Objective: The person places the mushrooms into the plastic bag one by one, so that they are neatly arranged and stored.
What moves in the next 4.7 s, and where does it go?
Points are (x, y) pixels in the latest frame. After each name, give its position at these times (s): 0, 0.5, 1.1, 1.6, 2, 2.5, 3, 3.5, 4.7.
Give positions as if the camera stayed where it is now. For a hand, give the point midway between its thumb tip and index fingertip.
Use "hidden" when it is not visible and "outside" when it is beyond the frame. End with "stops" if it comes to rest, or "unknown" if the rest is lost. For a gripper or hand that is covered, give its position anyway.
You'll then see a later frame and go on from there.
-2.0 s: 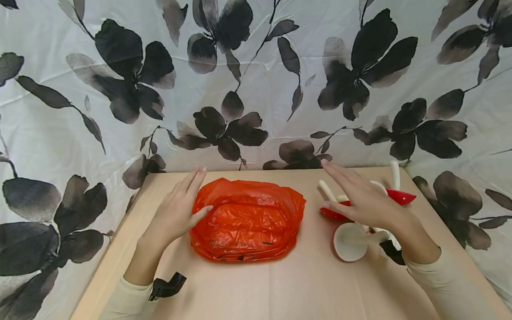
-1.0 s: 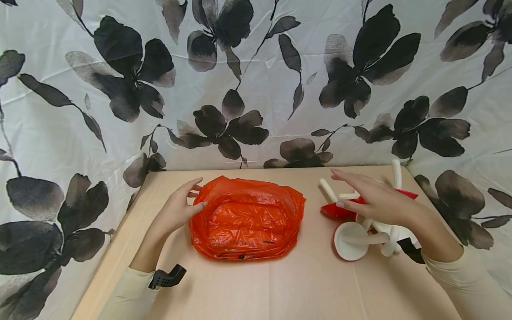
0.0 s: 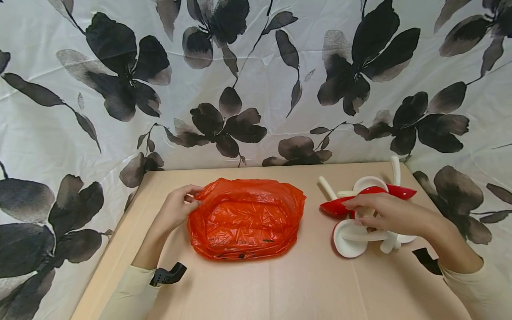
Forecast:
pinkish-red toy mushroom with white stem: (353, 237) (354, 238) (354, 241) (356, 245) (342, 239) (325, 218) (312, 201) (298, 198) (275, 200)
right hand: (351, 218) (358, 236) (369, 245) (371, 244) (363, 239) (343, 224) (327, 206) (309, 197) (289, 202)

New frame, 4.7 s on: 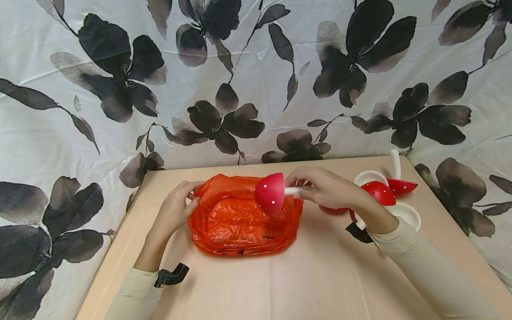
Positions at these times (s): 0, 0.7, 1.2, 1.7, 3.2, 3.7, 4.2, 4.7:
pinkish-red toy mushroom with white stem: (275, 194) (272, 193) (271, 193) (268, 192) (240, 198) (235, 199) (228, 205) (223, 215)
right hand: (289, 195) (286, 196) (285, 197) (282, 196) (255, 199) (249, 200) (242, 208) (237, 220)

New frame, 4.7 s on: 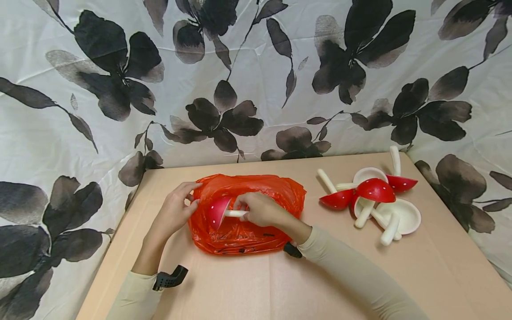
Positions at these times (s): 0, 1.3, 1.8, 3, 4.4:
pinkish-red toy mushroom with white stem: (222, 212) (222, 225) (228, 224) stops
right hand: (236, 218) (234, 227) (240, 216) (280, 181) (312, 168)

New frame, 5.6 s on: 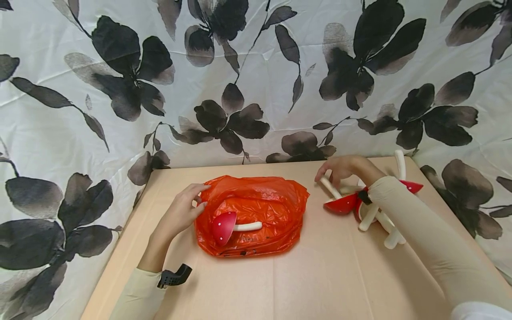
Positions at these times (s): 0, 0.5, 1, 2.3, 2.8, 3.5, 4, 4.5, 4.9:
red toy mushroom with white stem: (340, 201) (325, 202) (325, 204) (329, 212) (331, 214) (324, 187) (314, 179) (300, 180) (285, 184)
right hand: (325, 185) (318, 183) (323, 184) (340, 210) (346, 211) (336, 191) (325, 184) (309, 185) (295, 189)

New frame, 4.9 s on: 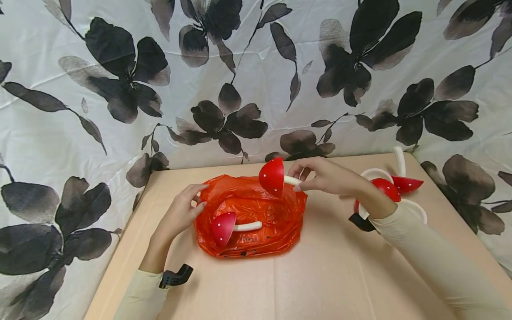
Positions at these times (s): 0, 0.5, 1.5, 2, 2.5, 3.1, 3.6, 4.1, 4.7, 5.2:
red toy mushroom with white stem: (277, 178) (264, 181) (237, 189) (231, 194) (231, 193) (227, 195) (224, 197) (221, 201) stops
right hand: (291, 185) (280, 189) (254, 198) (244, 205) (242, 205) (236, 207) (232, 207) (230, 209) (233, 201) (244, 191)

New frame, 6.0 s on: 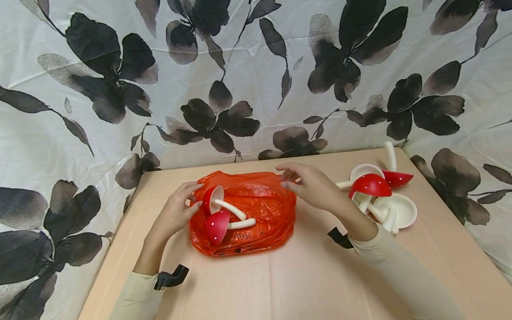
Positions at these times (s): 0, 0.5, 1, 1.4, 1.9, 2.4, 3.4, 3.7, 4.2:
right hand: (278, 178) (303, 179) (324, 182) (338, 188) (348, 200) (360, 209) (365, 210) (364, 209) (361, 206)

